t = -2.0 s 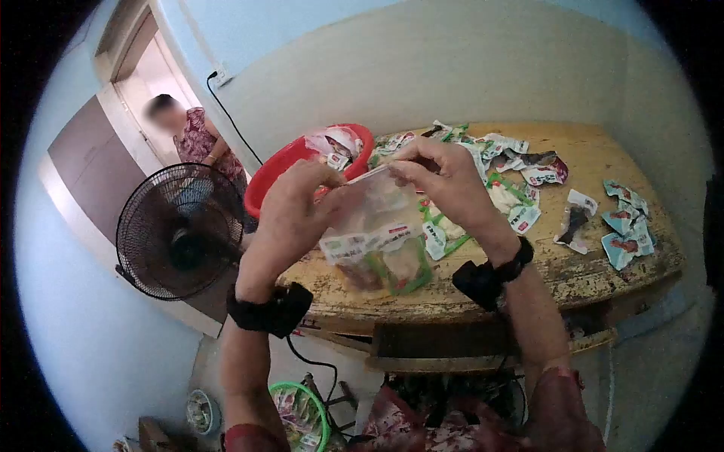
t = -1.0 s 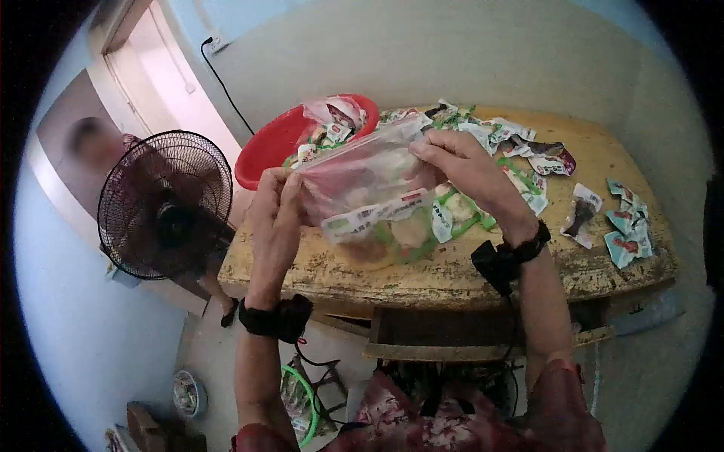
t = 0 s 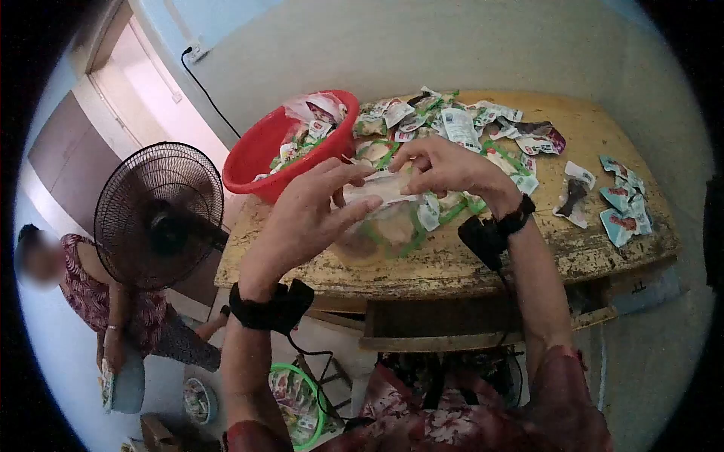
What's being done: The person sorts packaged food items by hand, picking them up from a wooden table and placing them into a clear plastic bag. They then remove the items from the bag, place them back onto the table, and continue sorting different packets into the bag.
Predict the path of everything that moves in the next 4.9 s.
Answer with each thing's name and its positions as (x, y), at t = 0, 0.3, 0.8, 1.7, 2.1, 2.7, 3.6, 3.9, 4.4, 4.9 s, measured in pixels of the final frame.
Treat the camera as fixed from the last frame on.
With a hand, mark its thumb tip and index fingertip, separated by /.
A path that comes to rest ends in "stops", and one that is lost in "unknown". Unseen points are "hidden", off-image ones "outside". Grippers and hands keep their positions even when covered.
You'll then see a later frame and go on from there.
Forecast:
clear zip bag of green and orange snack packets: (382, 219) (389, 223) (307, 254) (284, 403) (276, 417) (280, 416) (271, 408) stops
left hand: (370, 207)/(369, 177) (375, 236)/(361, 205) (301, 237)/(307, 234) (273, 406)/(280, 412) (290, 410)/(291, 416) (294, 405)/(287, 404) (395, 346)/(398, 321) (420, 355)/(429, 329) (421, 355)/(427, 331) (416, 349)/(423, 321)
right hand: (408, 193)/(396, 174) (405, 187)/(399, 167) (394, 189)/(395, 181) (399, 207)/(397, 201) (393, 210)/(392, 206) (388, 214)/(390, 208) (523, 292)/(522, 280) (499, 331)/(504, 316) (550, 311)/(566, 309) (495, 342)/(495, 322)

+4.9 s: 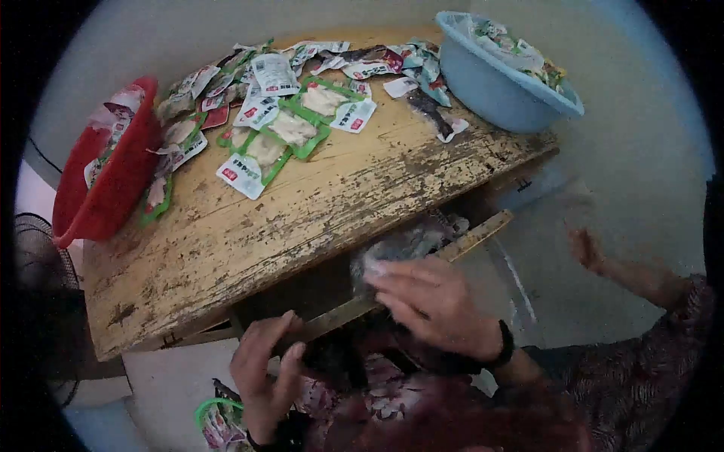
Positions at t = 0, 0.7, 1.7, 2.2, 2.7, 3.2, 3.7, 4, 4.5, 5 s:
clear zip bag: (396, 251) (275, 358) (298, 266) (292, 229) (272, 231) (254, 233) (274, 240) (283, 231) (313, 100) (121, 166)
green and white packet of pale chunks: hidden hidden hidden hidden hidden hidden (188, 56) (169, 39) (65, 232) (126, 198)
left hand: (299, 346)/(288, 312) (215, 398)/(222, 405) (316, 353)/(266, 307) (212, 271)/(198, 270) (212, 271)/(214, 254) (207, 269)/(211, 255) (208, 268)/(207, 248) (215, 272)/(206, 243) (204, 237)/(177, 197) (132, 260)/(61, 181)
right hand: (386, 303)/(375, 281) (357, 375)/(333, 360) (282, 326)/(292, 312) (276, 128)/(277, 146) (228, 93)/(239, 84) (243, 104)/(243, 90) (201, 77)/(197, 72) (184, 64)/(182, 59) (111, 259)/(66, 212) (175, 235)/(149, 166)

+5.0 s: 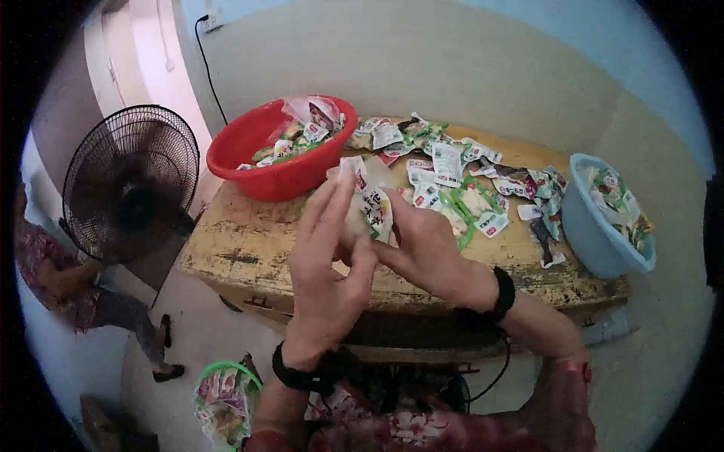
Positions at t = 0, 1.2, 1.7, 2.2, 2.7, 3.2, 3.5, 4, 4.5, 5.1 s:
clear zip bag: (373, 186) (280, 202) (369, 245) (371, 252) (384, 252) (374, 255) (375, 257) (366, 259) (365, 265) (353, 266)
green and white packet of pale chunks: (366, 206) (283, 246) (324, 249) (332, 250) (358, 259) (361, 268) (359, 268) (343, 261) (340, 263) (330, 261)
left hand: (355, 242)/(345, 167) (238, 179)/(243, 125) (313, 219)/(298, 183) (322, 227)/(316, 228) (344, 220)/(345, 222) (309, 214)/(310, 210) (324, 267)/(317, 255) (333, 301)/(335, 278) (335, 297)/(341, 281) (310, 287)/(302, 268)
right hand: (374, 244)/(380, 195) (322, 180)/(313, 168) (447, 249)/(429, 239) (394, 256)/(394, 248) (381, 248)/(383, 231) (391, 273)/(392, 258) (395, 293)/(381, 279) (372, 294)/(362, 269) (366, 299)/(357, 277) (355, 303)/(353, 274)

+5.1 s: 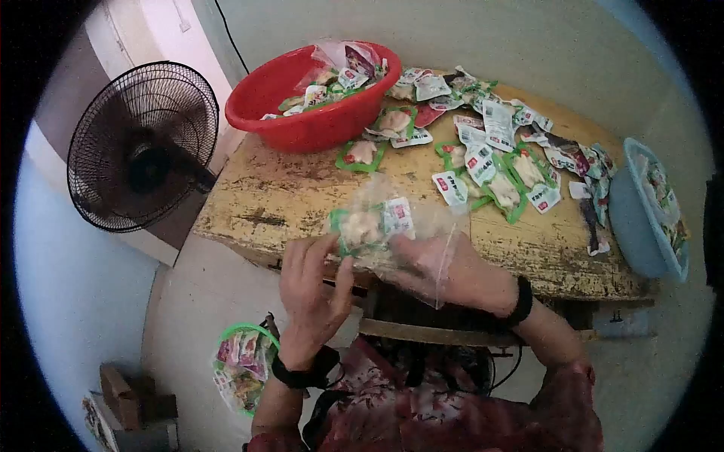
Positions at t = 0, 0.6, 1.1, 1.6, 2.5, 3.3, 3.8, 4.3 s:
clear zip bag: (398, 235) (405, 239) (401, 240) (397, 250) (424, 252) (422, 247) stops
green and white packet of pale chunks: (371, 228) (375, 235) (373, 238) (369, 241) (391, 235) stops
green and white packet of pale chunks: hidden hidden hidden hidden hidden hidden (472, 93) (510, 131)
left hand: (346, 260)/(338, 237) (353, 195)/(344, 195) (341, 232)/(327, 196) (340, 248)/(290, 195) (384, 259)/(387, 220) (384, 261)/(386, 221) (383, 259)/(383, 221) (381, 254)/(368, 205)
right hand: (398, 278)/(396, 244) (411, 283)/(394, 252) (411, 272)/(398, 243) (403, 284)/(384, 253) (443, 282)/(421, 259) (475, 112)/(476, 95) (484, 99)/(486, 99) (541, 127)/(540, 131)

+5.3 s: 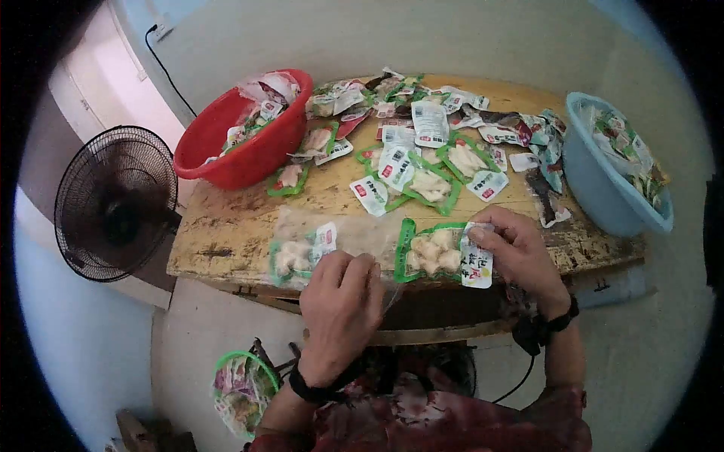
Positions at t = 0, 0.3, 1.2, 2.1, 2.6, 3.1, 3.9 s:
clear zip bag: (339, 251) (336, 250) (336, 238) (330, 244) (335, 234) (337, 229) (319, 231)
green and white packet of pale chunks: (301, 255) (306, 260) (285, 268) (323, 263) (331, 257) (331, 254) (306, 263)
green and white packet of pale chunks: (443, 252) (405, 252) (350, 231) (333, 222) (327, 220) (323, 214) (313, 220)
green packet of chicken wing tips: (423, 182) (423, 182) (423, 182) (423, 182) (423, 182) (422, 182) (395, 235)
left hand: (373, 274)/(370, 262) (383, 281)/(387, 263) (364, 269)/(351, 245) (301, 276)/(294, 261) (333, 281)/(315, 238) (323, 282)/(312, 234) (365, 273)/(353, 243)
right hand: (473, 233)/(471, 239) (423, 235)/(419, 240) (370, 251)/(365, 227) (350, 238)/(348, 227) (374, 222)/(372, 222) (431, 204)/(441, 161) (396, 267)/(400, 243)

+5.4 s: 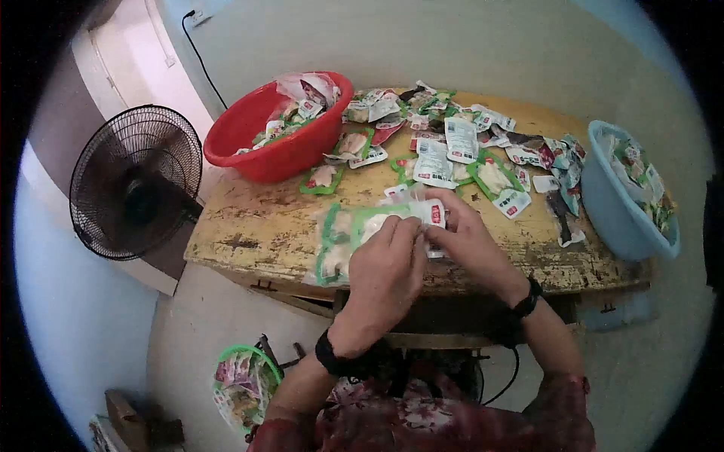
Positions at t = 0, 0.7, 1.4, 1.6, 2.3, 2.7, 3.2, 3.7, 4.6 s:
clear zip bag: (368, 237) (353, 232) (359, 233) (358, 232) (355, 221) (343, 220) (343, 220) (343, 220) (365, 227)
green packet of chicken wing tips: (390, 224) (362, 217) (352, 219) (349, 217) (343, 213) (343, 213) (343, 213) (343, 213) (350, 213)
red snack packet: (386, 132) (386, 132) (386, 132) (386, 132) (386, 132) (376, 124) (392, 117) (401, 219) (476, 233)
left hand: (419, 242)/(417, 225) (412, 232)/(410, 212) (368, 259)/(369, 245) (366, 261)/(368, 245) (357, 263)/(349, 239) (354, 263)/(351, 242) (351, 265)/(352, 243) (383, 272)/(360, 226) (420, 258)/(401, 239)
right hand: (418, 228)/(416, 196) (398, 219)/(394, 177) (401, 230)/(403, 210) (391, 229)/(397, 207) (421, 171)/(422, 170) (388, 143)/(382, 138) (406, 108)/(408, 108) (446, 207)/(440, 216) (508, 241)/(519, 207)

